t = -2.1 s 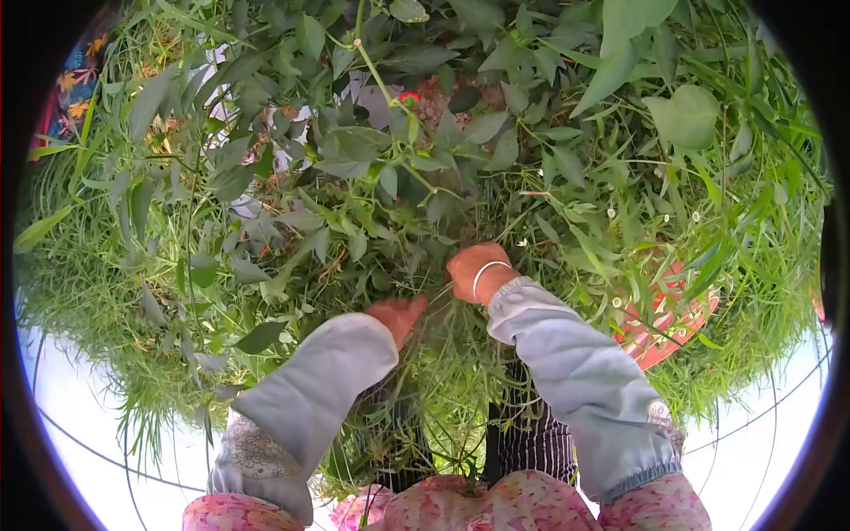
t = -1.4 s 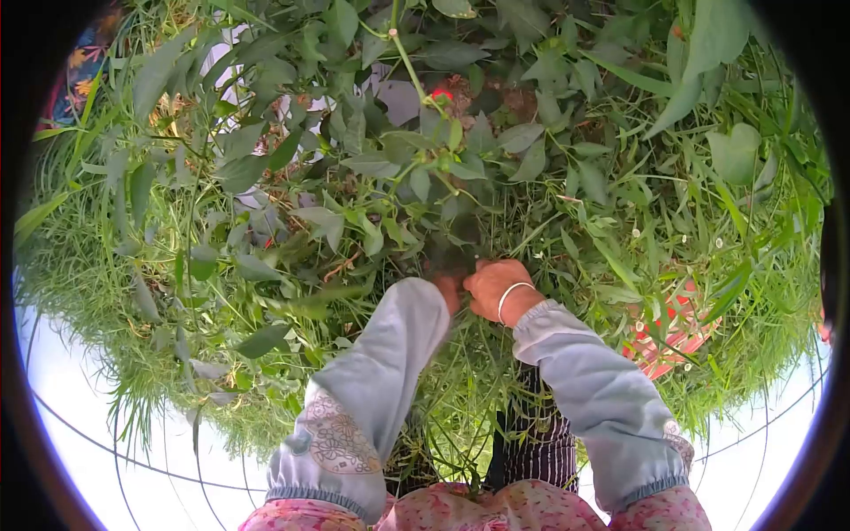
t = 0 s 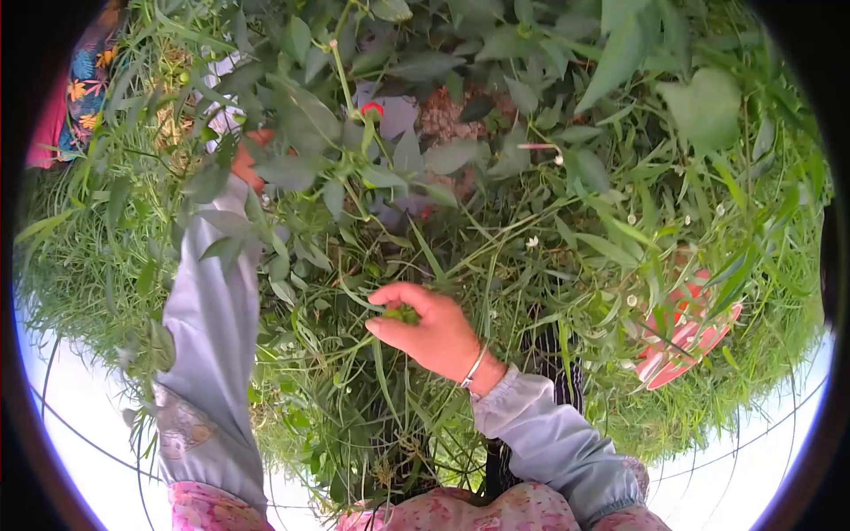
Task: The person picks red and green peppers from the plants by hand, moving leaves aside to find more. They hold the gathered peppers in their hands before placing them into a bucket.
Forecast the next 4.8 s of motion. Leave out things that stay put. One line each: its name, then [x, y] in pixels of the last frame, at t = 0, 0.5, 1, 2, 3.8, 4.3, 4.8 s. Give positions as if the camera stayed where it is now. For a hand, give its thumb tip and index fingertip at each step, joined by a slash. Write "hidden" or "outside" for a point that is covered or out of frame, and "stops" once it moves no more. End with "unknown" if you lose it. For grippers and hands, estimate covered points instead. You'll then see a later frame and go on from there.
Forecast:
bunch of green peppers: [401, 315] [378, 327] [362, 335] [347, 314] [371, 357] [391, 344] [392, 340]
left hand: [304, 166]/[309, 152] [315, 190]/[318, 180] [311, 250]/[317, 234] [325, 330]/[342, 289] [340, 209]/[339, 198] [372, 164]/[371, 155] [368, 161]/[372, 157]
right hand: [370, 328]/[375, 301] [353, 341]/[355, 308] [339, 348]/[343, 319] [329, 336]/[345, 314] [370, 343]/[329, 339] [393, 325]/[344, 321] [395, 313]/[346, 314]

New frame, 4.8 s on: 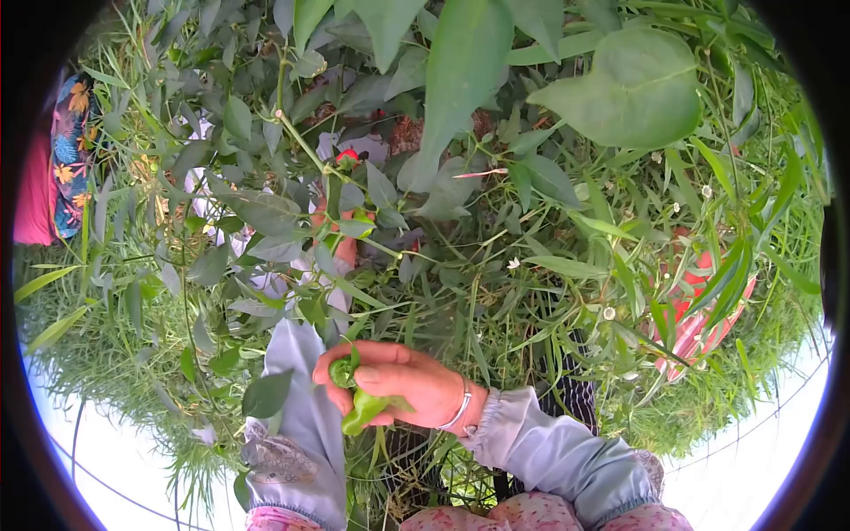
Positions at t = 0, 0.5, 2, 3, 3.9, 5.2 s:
bunch of green peppers: [360, 394] [353, 392] [331, 414] [321, 400] [322, 406] [318, 392]
left hand: [342, 207]/[347, 202] [321, 250]/[344, 236] [215, 343]/[226, 299] [243, 176]/[236, 171] [254, 204]/[250, 192] [282, 183]/[272, 175]
right hand: [357, 370]/[316, 373] [360, 369]/[316, 369] [366, 393]/[316, 385] [351, 375]/[306, 369] [348, 378]/[307, 376] [343, 366]/[304, 366]

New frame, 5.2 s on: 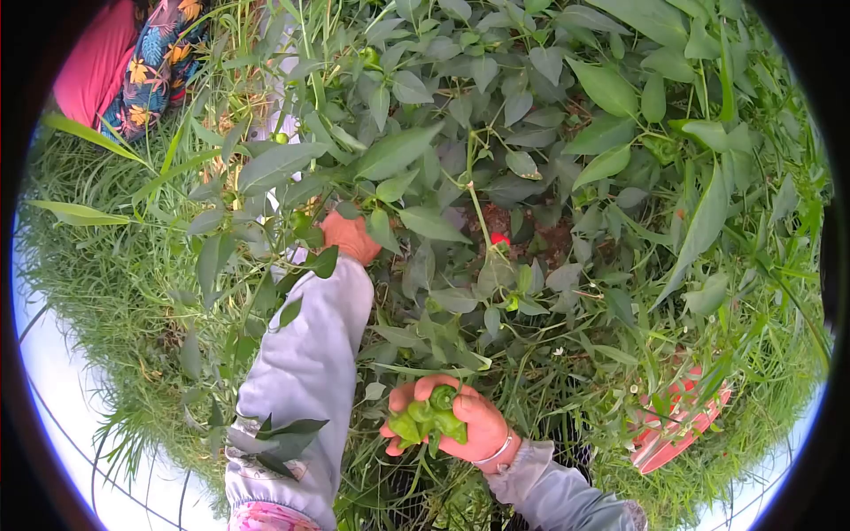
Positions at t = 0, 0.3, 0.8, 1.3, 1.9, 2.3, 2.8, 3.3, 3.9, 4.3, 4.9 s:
bunch of green peppers: [429, 418] [431, 419] [445, 417] [440, 419] [438, 426] [442, 428] [498, 476] [635, 525] [701, 462] hidden hidden
small bunch of green peppers: hidden hidden hidden hidden hidden [347, 200] [345, 270] [322, 293] [722, 456] hidden hidden
left hand: [382, 218]/[371, 206] [366, 259]/[357, 248] [368, 177]/[367, 175] [381, 193]/[386, 186] [367, 186]/[366, 179] [325, 180]/[328, 156] [314, 258]/[308, 202] [309, 244]/[291, 173] [718, 484]/[725, 451] [755, 468]/[766, 453] [517, 317]/[471, 295]
right hand: [465, 400]/[417, 394] [467, 400]/[419, 394] [483, 397]/[429, 390] [479, 398]/[427, 389] [474, 404]/[424, 396] [482, 405]/[431, 397] [532, 451]/[482, 443] [670, 498]/[640, 494] [715, 462]/[710, 447] [697, 451]/[695, 442] [712, 395]/[710, 378]

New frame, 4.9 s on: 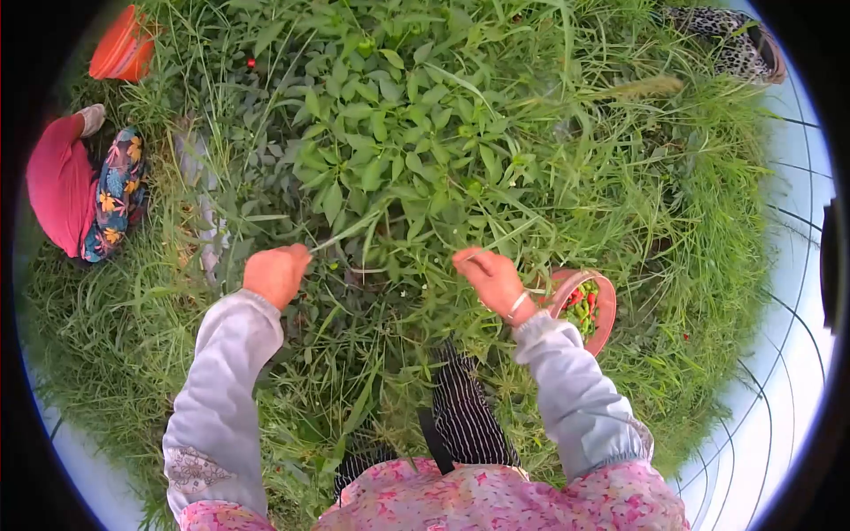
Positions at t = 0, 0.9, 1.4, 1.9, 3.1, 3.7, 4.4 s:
left hand: [304, 256]/[293, 255] [224, 263]/[219, 265] [235, 339]/[233, 346] [261, 380]/[257, 381] [382, 347]/[380, 345] [387, 292]/[386, 284] [428, 280]/[429, 272]
right hand: [465, 266]/[460, 258] [477, 269]/[469, 254] [400, 254]/[387, 241] [425, 302]/[406, 291] [411, 230]/[413, 225] [460, 268]/[453, 263] [444, 263]/[442, 259]

